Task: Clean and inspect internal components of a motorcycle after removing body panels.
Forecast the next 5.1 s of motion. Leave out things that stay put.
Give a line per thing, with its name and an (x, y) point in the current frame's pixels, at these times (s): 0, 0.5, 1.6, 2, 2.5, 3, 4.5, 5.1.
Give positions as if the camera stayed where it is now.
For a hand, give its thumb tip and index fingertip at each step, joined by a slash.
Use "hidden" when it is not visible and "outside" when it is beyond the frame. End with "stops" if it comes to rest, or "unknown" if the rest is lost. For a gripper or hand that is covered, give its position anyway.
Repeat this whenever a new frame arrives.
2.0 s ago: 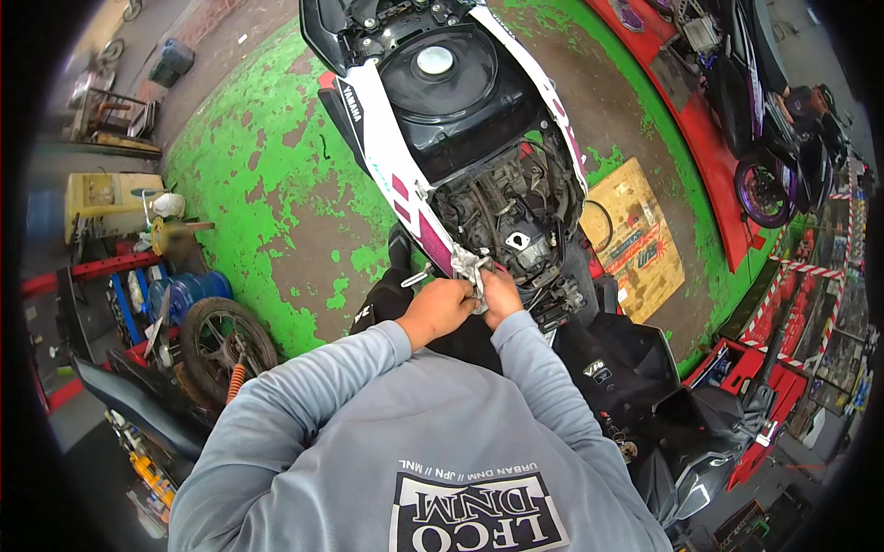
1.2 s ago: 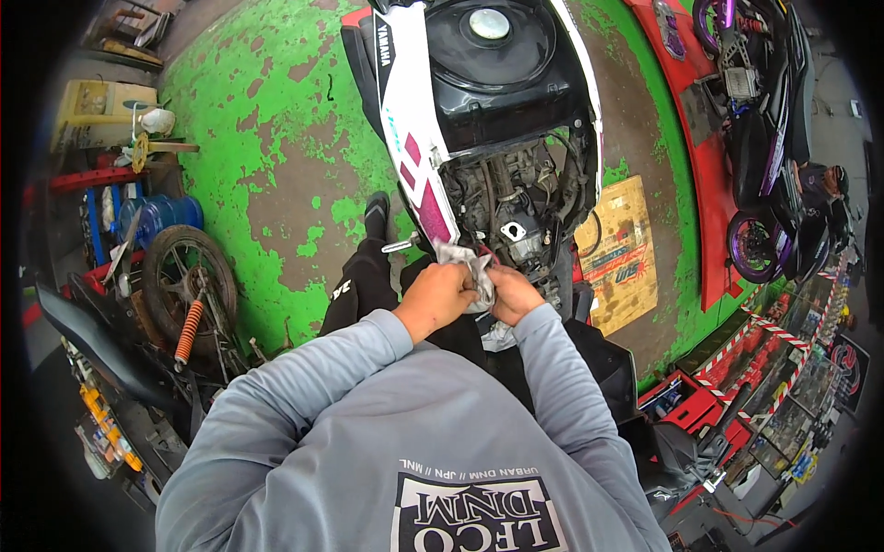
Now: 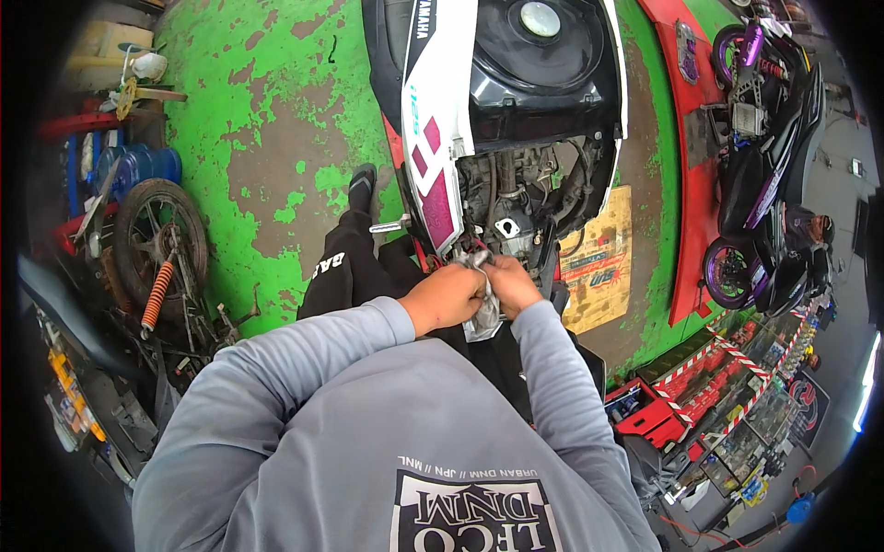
dirty grey rag: (479, 273) (478, 271) (471, 255) (475, 261) (482, 270) (525, 312) (469, 300) (477, 303)
red battery cable with terminal cover: hidden hidden hidden (453, 267) (467, 264) (480, 261) (466, 261) (473, 260)
left hand: (478, 302)/(474, 297) (475, 303)/(471, 297) (473, 306)/(469, 299) (469, 308)/(466, 299) (492, 266)/(483, 260) (579, 174)/(563, 168) (392, 245)/(398, 232) (465, 256)/(463, 265)
right hand: (477, 262)/(469, 263) (477, 263)/(468, 262) (470, 230)/(472, 234) (454, 168)/(461, 169) (500, 248)/(488, 239) (546, 321)/(539, 300) (461, 298)/(461, 279) (460, 290)/(462, 278)

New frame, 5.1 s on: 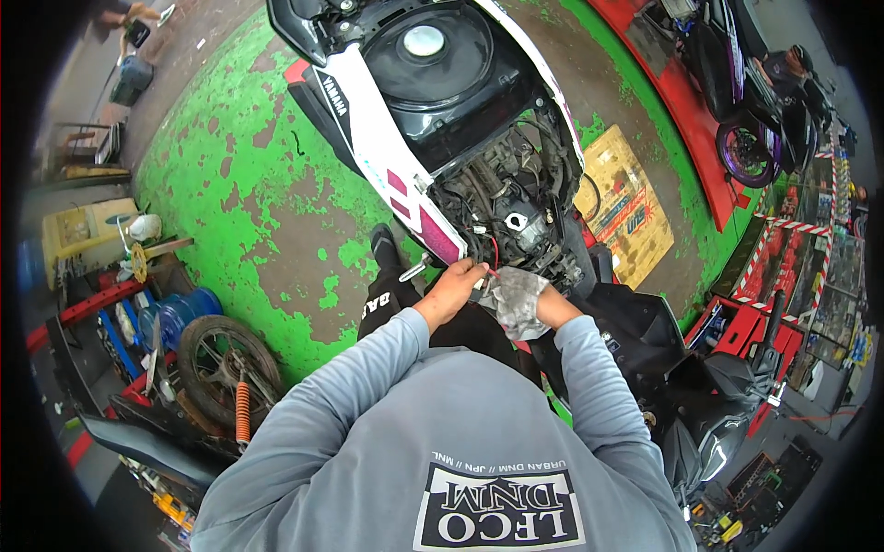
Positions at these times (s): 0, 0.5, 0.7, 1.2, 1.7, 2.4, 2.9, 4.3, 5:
dirty grey rag: (515, 301) (526, 317) (516, 302) (538, 333) (509, 303) (505, 303) (507, 306) (542, 354) (505, 313)
red battery cable with terminal cover: (493, 265) (501, 283) (495, 276) (507, 291) (495, 265) (487, 269) (494, 266) (513, 298) (501, 271)
left hand: (485, 265)/(488, 274) (490, 266)/(486, 279) (491, 270)/(483, 283) (493, 272)/(485, 286) (501, 272)/(491, 282) (498, 273)/(488, 283) (496, 277)/(491, 284) (486, 275)/(483, 282) (494, 296)/(502, 286)
right hand: (495, 296)/(493, 285) (508, 323)/(498, 305) (499, 315)/(488, 292) (523, 327)/(515, 315) (508, 287)/(501, 280) (499, 287)/(488, 284) (500, 297)/(491, 296) (544, 356)/(535, 340) (505, 306)/(493, 300)

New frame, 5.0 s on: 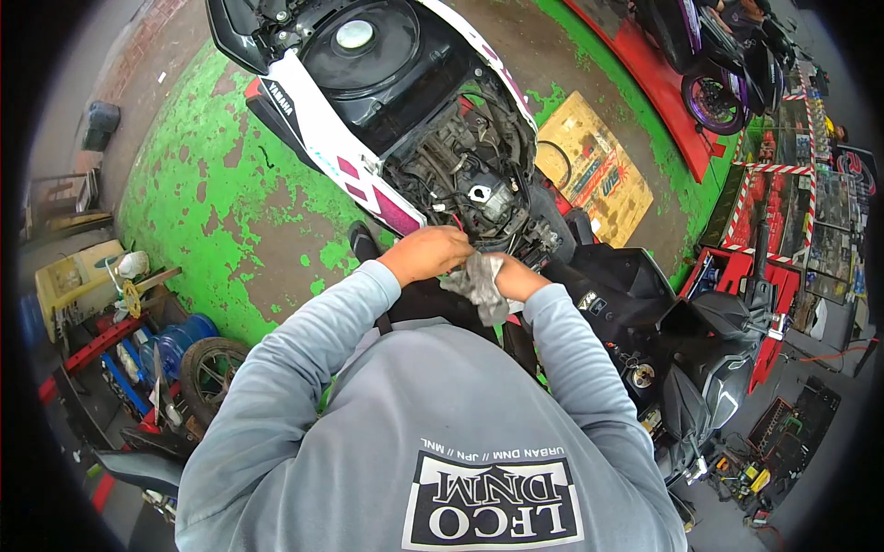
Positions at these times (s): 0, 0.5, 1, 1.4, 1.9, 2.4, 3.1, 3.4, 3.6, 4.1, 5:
dirty grey rag: (479, 283) (514, 313) (526, 317) (514, 291) (517, 294) (487, 278) (467, 269) (517, 287) (499, 275) (496, 266) (531, 256)
red battery cable with terminal cover: (466, 240) (484, 270) (483, 271) (493, 257) (490, 266) (472, 256) (464, 238) (472, 245) (475, 246) (474, 244) (465, 257)
left hand: (463, 265)/(470, 255) (456, 267)/(462, 256) (451, 258)/(457, 248) (485, 263)/(495, 248) (470, 266)/(475, 254) (466, 263)/(470, 253) (450, 243)/(454, 233) (422, 223)/(424, 213) (450, 257)/(473, 231) (457, 246)/(457, 233) (427, 257)/(430, 246)
right hand: (477, 275)/(466, 272) (513, 310)/(501, 299) (528, 317)/(516, 300) (509, 295)/(502, 277) (515, 292)/(502, 280) (492, 277)/(483, 258) (480, 276)/(472, 260) (514, 298)/(507, 275) (495, 277)/(493, 253) (493, 266)/(489, 246) (552, 248)/(545, 235)

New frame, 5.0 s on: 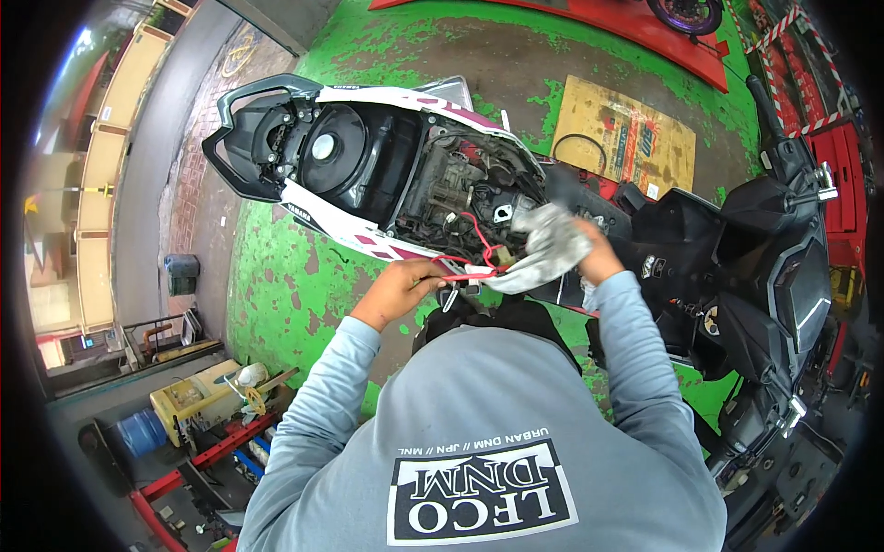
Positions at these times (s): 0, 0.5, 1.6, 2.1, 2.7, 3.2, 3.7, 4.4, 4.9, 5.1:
dirty grey rag: (546, 247) (535, 244) (499, 249) (501, 248) (482, 256) (466, 249) (455, 255) (468, 248) (468, 254) (474, 255)
red battery cable with terminal cover: (477, 272) (478, 260) (477, 266) (469, 247) (466, 255) (442, 259) (434, 258) (445, 256) (453, 246) (458, 251)
left hand: (442, 283)/(444, 274) (440, 268)/(441, 267) (475, 268)/(479, 260) (460, 251)/(463, 250) (444, 261)/(450, 254) (436, 266)/(442, 256) (431, 264)/(438, 252) (441, 266)/(447, 252) (441, 257)/(448, 246) (442, 268)/(448, 252)
right hand: (561, 231)/(551, 223) (532, 240)/(537, 217) (500, 255)/(497, 238) (508, 232)/(496, 218) (495, 236)/(482, 224) (470, 244)/(457, 246) (449, 257)/(447, 243) (465, 246)/(464, 234) (468, 254)/(458, 241) (482, 244)/(469, 235)

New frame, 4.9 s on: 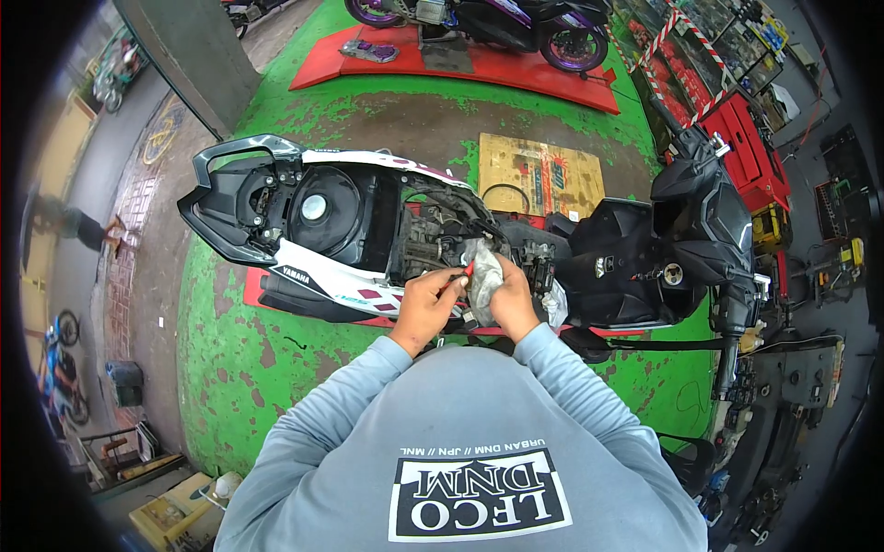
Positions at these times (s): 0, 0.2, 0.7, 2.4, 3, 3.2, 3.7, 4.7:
left hand: (464, 282)/(464, 274) (467, 291)/(468, 277) (463, 282)/(466, 284) (467, 295)/(460, 297) (465, 288)/(458, 284) (459, 292)/(455, 284) (463, 304)/(465, 292) (472, 303)/(466, 292)
right hand: (481, 277)/(471, 268) (486, 268)/(475, 263) (477, 274)/(469, 266) (491, 263)/(474, 261) (497, 248)/(482, 244) (475, 273)/(480, 253) (475, 267)/(469, 257) (500, 257)/(482, 253)

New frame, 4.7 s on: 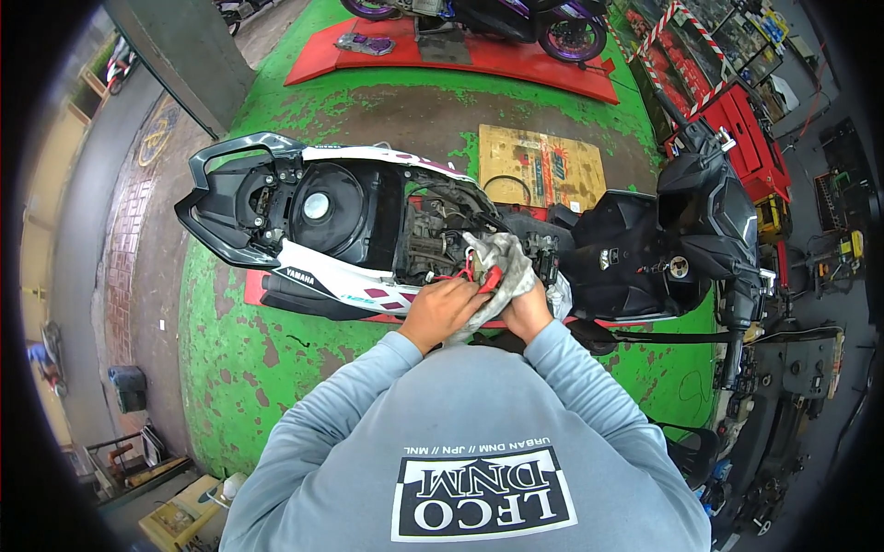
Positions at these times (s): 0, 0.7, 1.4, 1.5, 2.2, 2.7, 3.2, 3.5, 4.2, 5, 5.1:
dirty grey rag: (503, 273) (507, 282) (502, 285) (504, 281) (502, 288) (505, 296) (554, 280) (577, 280) (562, 282) (538, 284) (537, 283)
red battery cable with terminal cover: (485, 279) (481, 280) (489, 306) (487, 297) (481, 298) (475, 279) (484, 295) (472, 292) (502, 295) stops
left hand: (482, 301)/(476, 290) (475, 301)/(469, 289) (487, 317)/(479, 303) (488, 317)/(480, 303) (487, 312)/(476, 302) (486, 311)/(473, 303) (481, 317)/(470, 307) (475, 314)/(462, 306) (501, 316)/(495, 305) (514, 314)/(501, 306) (510, 314)/(498, 304)
right hand: (509, 253)/(490, 249) (510, 261)/(495, 255) (498, 288)/(489, 275) (503, 278)/(494, 267) (493, 287)/(490, 276) (496, 289)/(490, 277) (551, 270)/(548, 260) (596, 264)/(583, 258) (571, 262)/(557, 260) (518, 299)/(519, 291) (523, 299)/(522, 290)

